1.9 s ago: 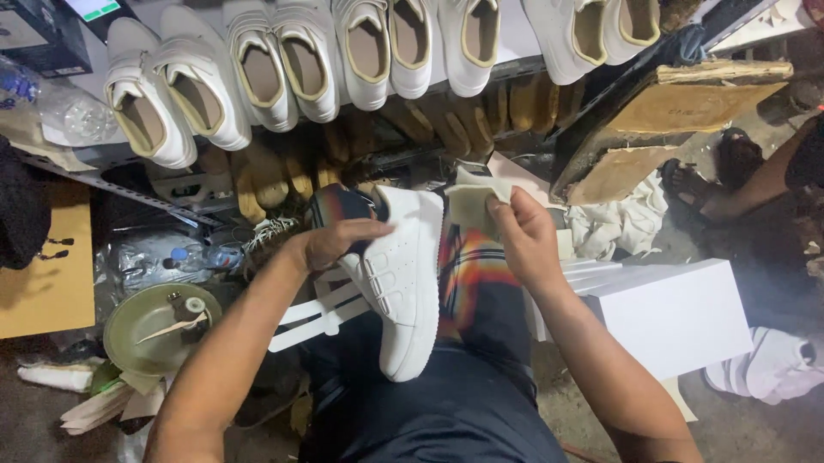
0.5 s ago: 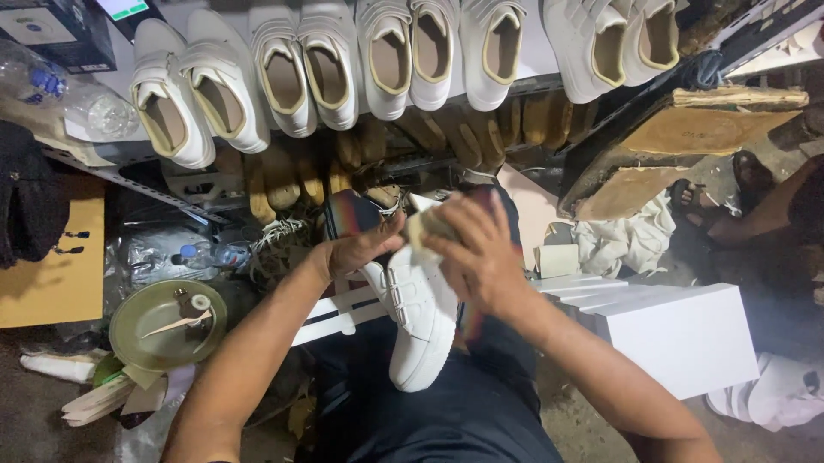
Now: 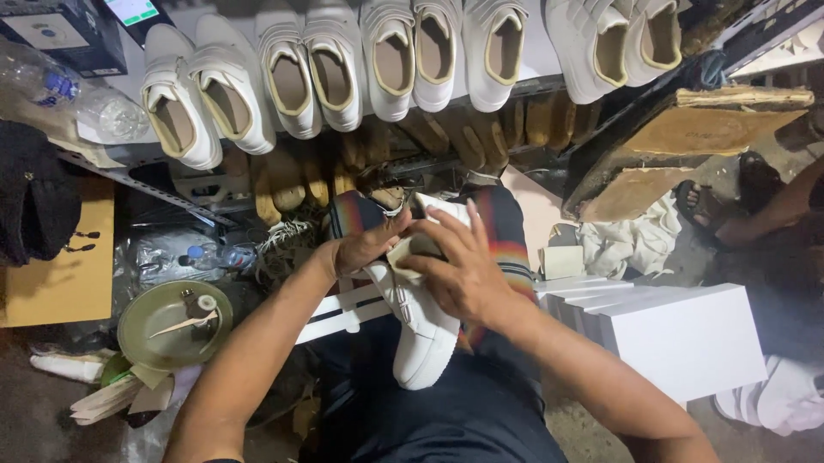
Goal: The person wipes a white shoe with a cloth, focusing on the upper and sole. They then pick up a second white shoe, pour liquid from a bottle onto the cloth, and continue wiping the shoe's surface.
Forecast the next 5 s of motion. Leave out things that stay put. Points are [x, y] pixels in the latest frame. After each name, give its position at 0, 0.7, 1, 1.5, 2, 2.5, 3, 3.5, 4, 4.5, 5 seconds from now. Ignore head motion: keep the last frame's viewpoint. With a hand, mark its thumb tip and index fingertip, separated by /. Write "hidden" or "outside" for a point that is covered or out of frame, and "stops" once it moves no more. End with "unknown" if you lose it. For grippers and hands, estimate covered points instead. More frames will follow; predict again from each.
small beige wiping cloth: [412, 255] [480, 220] [448, 237] [424, 281] [426, 292] [429, 302] [441, 293] [466, 240] [422, 251] [413, 256] [455, 245]
left hand: [411, 249]/[429, 220] [418, 229]/[447, 272] [414, 318]/[428, 292] [408, 305]/[423, 281] [406, 302]/[421, 281] [407, 294]/[421, 278] [406, 293]/[421, 278] [417, 299]/[421, 290] [421, 300]/[425, 297] [425, 300]/[428, 292] [425, 299]/[424, 299]
right hand: [424, 276]/[403, 265] [492, 240]/[480, 232] [458, 261]/[444, 243] [443, 295]/[422, 278] [443, 311]/[424, 293] [449, 325]/[429, 311] [454, 323]/[433, 308] [476, 260]/[464, 245] [438, 276]/[427, 262] [421, 288]/[416, 265] [461, 260]/[459, 248]

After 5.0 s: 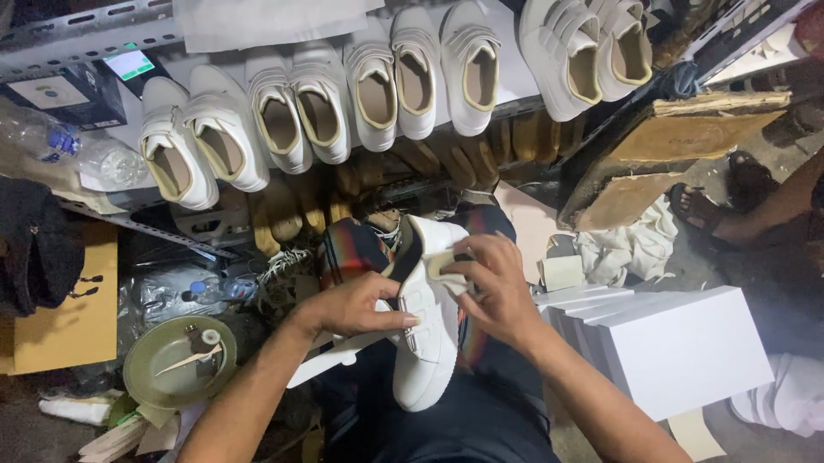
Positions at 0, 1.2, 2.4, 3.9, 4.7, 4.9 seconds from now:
small beige wiping cloth: [444, 270] [440, 267] [418, 282] [456, 249] [428, 280] [425, 277]
left hand: [417, 327]/[417, 325] [417, 304]/[422, 310] stops
right hand: [451, 285]/[449, 272] [443, 280]/[435, 265] [418, 291]/[418, 274] [453, 266]/[451, 255] [421, 287]/[431, 288] [422, 284]/[432, 283]

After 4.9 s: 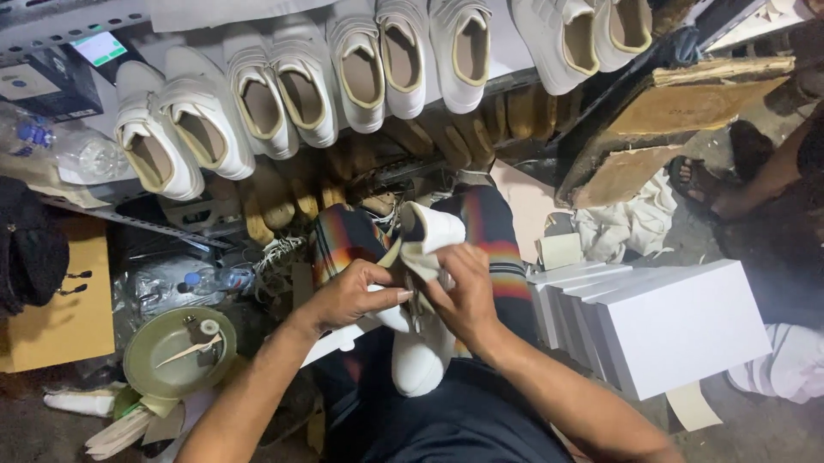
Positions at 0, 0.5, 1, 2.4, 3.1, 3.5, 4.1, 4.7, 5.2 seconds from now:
white sneaker with open straps: [422, 304] [422, 303] [423, 306] [424, 308] [424, 289] [424, 284] stops
small beige wiping cloth: [421, 264] [419, 272] [415, 271] [419, 291] [413, 245] [414, 254] [411, 234] [444, 241] [415, 254]
left hand: [413, 297]/[419, 297] [412, 294]/[420, 289] [408, 296]/[417, 295] [412, 297]/[421, 300] [409, 282]/[403, 292] [409, 278]/[411, 283] stops
right hand: [418, 271]/[428, 270] [424, 284]/[426, 279] [425, 278]/[430, 271] [430, 299]/[436, 288] [418, 259]/[422, 236] [405, 268]/[416, 248] [419, 250]/[420, 233] [436, 254]/[442, 248] [423, 260]/[423, 248]

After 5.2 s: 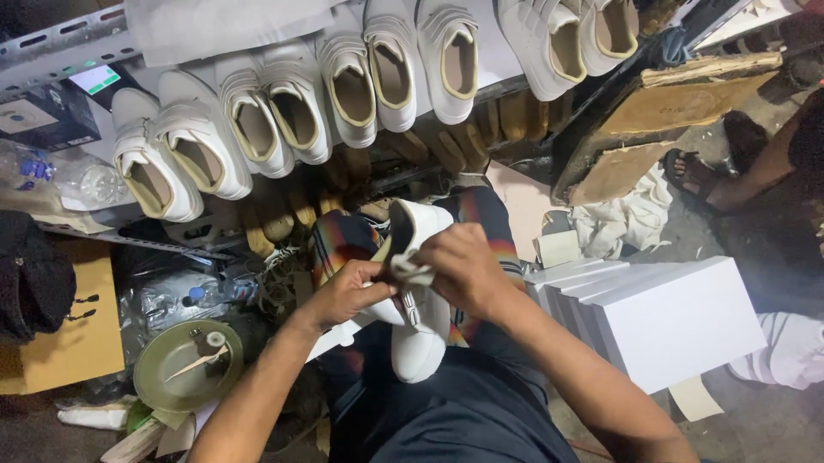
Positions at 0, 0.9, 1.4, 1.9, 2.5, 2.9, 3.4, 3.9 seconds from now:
white sneaker with open straps: [420, 293] [421, 291] [414, 296] [418, 291] [424, 288] [422, 291] [390, 295] [398, 310]
small beige wiping cloth: [411, 269] [461, 199] [425, 197] [441, 198] [461, 204] [469, 199] [446, 197] [441, 217]
left hand: [404, 288]/[410, 290] [400, 297]/[407, 299] [394, 269]/[413, 261] [382, 225]/[405, 265] [384, 333]/[399, 325] [390, 342]/[402, 332] [356, 372]/[369, 363] [319, 383]/[349, 344]
right hand: [418, 275]/[418, 262] [460, 212]/[452, 200] [416, 203]/[408, 191] [434, 204]/[426, 195] [459, 202]/[451, 192] [465, 196]/[462, 188] [441, 196]/[438, 184] [438, 219]/[437, 213]

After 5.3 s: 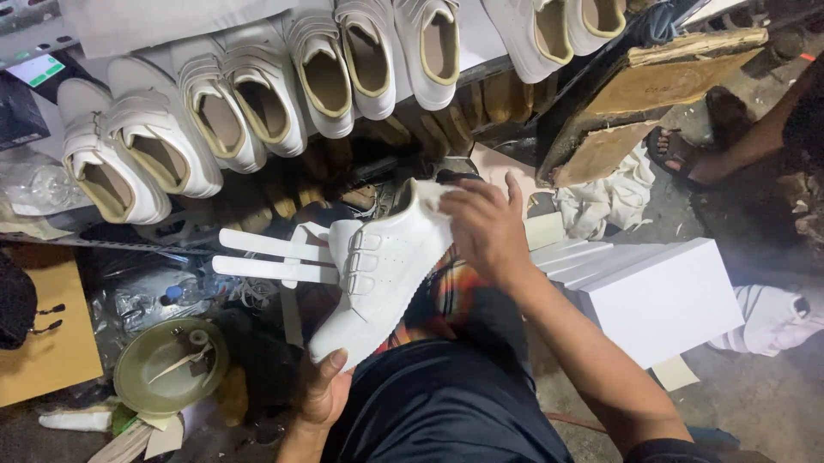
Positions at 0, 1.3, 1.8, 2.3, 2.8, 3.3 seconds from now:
small beige wiping cloth: [433, 199] [478, 182] [434, 222] [435, 209] [433, 215] [447, 204]
left hand: [343, 350]/[344, 307] [346, 340]/[340, 296] [334, 348]/[337, 307] [316, 359]/[328, 318] [340, 351]/[339, 314] [340, 356]/[333, 312]
right hand: [453, 220]/[434, 215] [504, 200]/[503, 205] [459, 232]/[441, 217] [449, 229]/[433, 218] [443, 228]/[444, 239] [451, 213]/[455, 243]

